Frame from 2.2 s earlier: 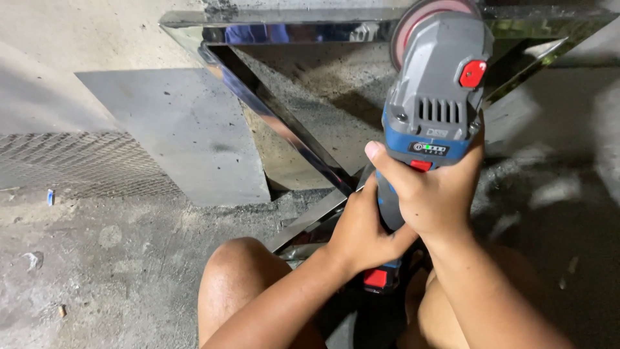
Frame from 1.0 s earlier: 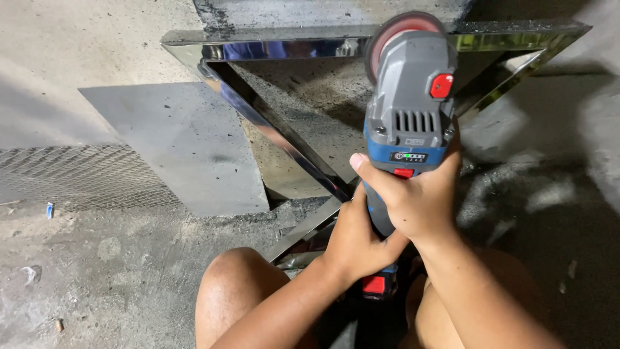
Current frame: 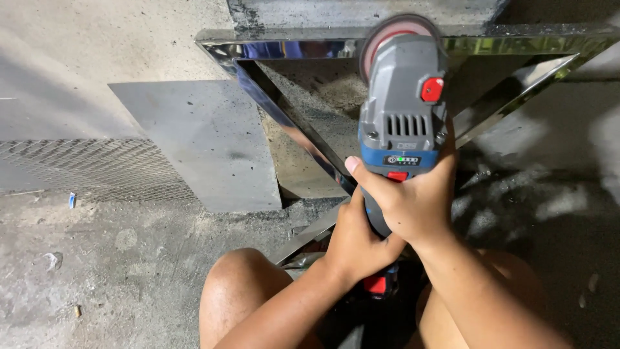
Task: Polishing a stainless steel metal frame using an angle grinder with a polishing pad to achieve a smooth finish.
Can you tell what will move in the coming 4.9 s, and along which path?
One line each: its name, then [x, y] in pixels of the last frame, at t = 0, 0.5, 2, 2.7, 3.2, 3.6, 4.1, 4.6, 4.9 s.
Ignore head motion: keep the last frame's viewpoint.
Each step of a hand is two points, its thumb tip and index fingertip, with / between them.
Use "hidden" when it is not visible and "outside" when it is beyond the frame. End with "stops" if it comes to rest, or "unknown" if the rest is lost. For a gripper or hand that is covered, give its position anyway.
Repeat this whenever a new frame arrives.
blue and gray cordless angle grinder: [401, 162] [399, 166] [384, 162] [388, 154] [427, 156] [470, 152] [398, 144] stops
left hand: [401, 227]/[385, 188] [401, 227]/[382, 190] [402, 224]/[382, 188] [403, 218]/[384, 186] [425, 222]/[407, 185] [448, 219]/[427, 181] [415, 211]/[395, 175] [416, 220]/[398, 181] [414, 215]/[394, 178]
right hand: [359, 164]/[397, 112] [357, 166]/[395, 113] [345, 168]/[375, 113] [351, 160]/[370, 135] [388, 158]/[418, 125] [427, 152]/[470, 112] [361, 151]/[397, 106] [363, 153]/[408, 101] [362, 153]/[388, 112]

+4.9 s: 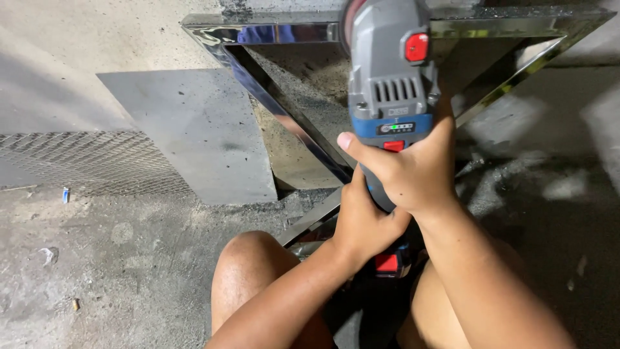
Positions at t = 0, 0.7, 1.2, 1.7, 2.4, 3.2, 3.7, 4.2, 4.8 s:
blue and gray cordless angle grinder: [394, 131] [377, 129] [397, 137] [379, 143] [381, 140] [418, 139] [402, 135] [380, 135] [385, 136]
left hand: [407, 201]/[387, 165] [400, 196]/[376, 165] [403, 206]/[386, 169] [397, 207]/[379, 172] [401, 205]/[380, 171] [418, 208]/[400, 173] [407, 205]/[390, 171] [395, 201]/[375, 166] [396, 201]/[378, 169]
right hand: [354, 138]/[379, 96] [335, 140]/[366, 79] [353, 139]/[397, 87] [339, 146]/[382, 91] [342, 146]/[379, 87] [378, 143]/[423, 90] [364, 139]/[403, 93] [339, 140]/[374, 90] [347, 141]/[388, 91]

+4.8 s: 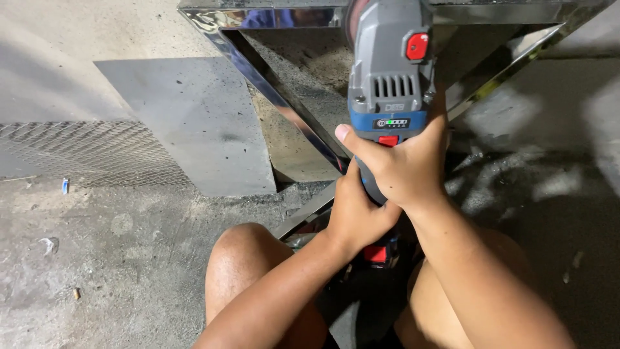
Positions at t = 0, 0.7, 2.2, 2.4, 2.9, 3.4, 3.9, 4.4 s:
blue and gray cordless angle grinder: [389, 126] [397, 133] [383, 127] [387, 128] [380, 129] [376, 130] [383, 131] [389, 137]
right hand: [351, 131]/[393, 80] [356, 134]/[400, 84] [344, 131]/[387, 82] [349, 132]/[389, 85] [343, 132]/[379, 88] [338, 136]/[376, 84] [344, 136]/[361, 114] [351, 142]/[387, 87]

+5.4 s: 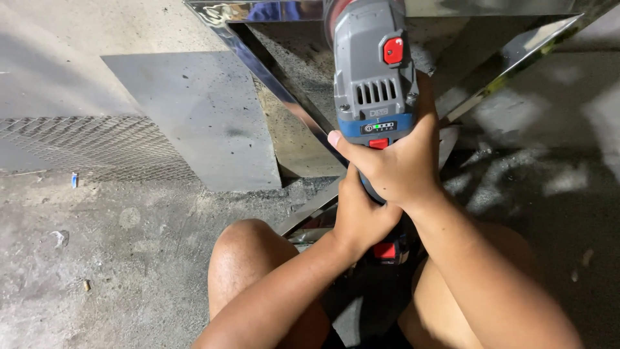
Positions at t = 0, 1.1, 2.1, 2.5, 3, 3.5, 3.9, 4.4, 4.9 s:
blue and gray cordless angle grinder: [378, 129] [282, 190] [162, 288] [175, 283] [176, 283] [182, 279] [183, 291] [197, 300] [199, 296]
left hand: [399, 192]/[381, 161] [332, 224]/[310, 199] [229, 298]/[223, 292] [239, 300]/[238, 300] [242, 299]/[241, 297] [246, 299]/[241, 293] [240, 312]/[240, 303] [250, 324]/[244, 288] [253, 322]/[256, 313]
right hand: [341, 135]/[383, 72] [271, 227]/[261, 133] [328, 264]/[313, 246] [328, 264]/[313, 247] [323, 264]/[319, 252] [322, 263]/[321, 253] [299, 234]/[288, 208] [258, 142]/[324, 45] [244, 101]/[298, 21]

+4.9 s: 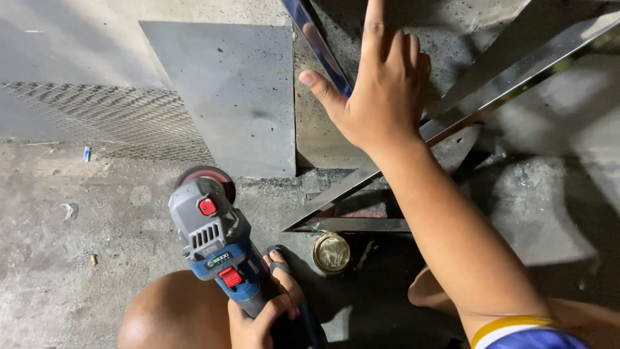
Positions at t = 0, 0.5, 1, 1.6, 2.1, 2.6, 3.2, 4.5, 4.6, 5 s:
blue and gray cordless angle grinder: [229, 273] [227, 271] [228, 273] [236, 267] [233, 270] [230, 269] [234, 268] [248, 262] stops
left hand: [282, 303]/[284, 296] [279, 299]/[275, 279] [280, 303]/[278, 285] [283, 299]/[285, 292] [283, 301]/[286, 300] [279, 301]/[281, 294] [283, 299]/[287, 293] [293, 301]/[289, 284] stops
right hand: [305, 75]/outside [292, 61]/outside [321, 59]/[402, 0] [333, 55]/[426, 0] [331, 53]/outside [327, 57]/outside [293, 56]/outside [282, 62]/outside [297, 63]/outside [297, 63]/outside

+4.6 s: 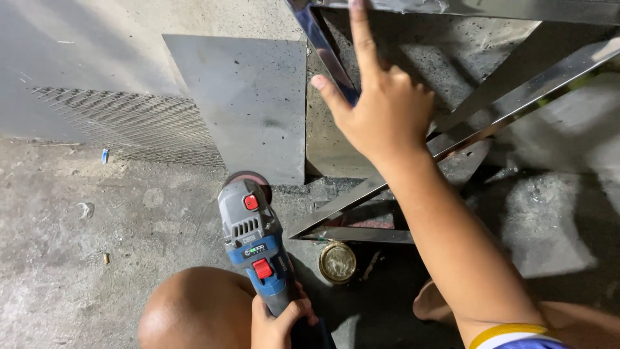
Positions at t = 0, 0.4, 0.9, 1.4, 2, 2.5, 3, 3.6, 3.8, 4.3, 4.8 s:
blue and gray cordless angle grinder: [261, 265] [262, 263] [264, 261] [268, 260] [272, 259] [275, 260] [273, 261] [275, 256] [283, 254] [354, 238] [488, 214]
left hand: [303, 306]/[298, 289] [304, 304]/[300, 288] [305, 302]/[300, 285] [306, 302]/[302, 285] [308, 304]/[303, 288] [310, 305]/[304, 283] [309, 306]/[304, 289] [308, 301]/[303, 284] [316, 298]/[312, 285] [372, 282]/[362, 257] [472, 303]/[444, 248]
right hand: [314, 72]/[362, 5] [313, 71]/[385, 8] [284, 85]/[330, 8] [286, 89]/[331, 18] [319, 60]/[311, 4] [271, 73]/[278, 1] [283, 72]/outside [294, 118]/[298, 65] [324, 158]/[331, 111] [397, 234]/[365, 193] [469, 228]/[474, 185]

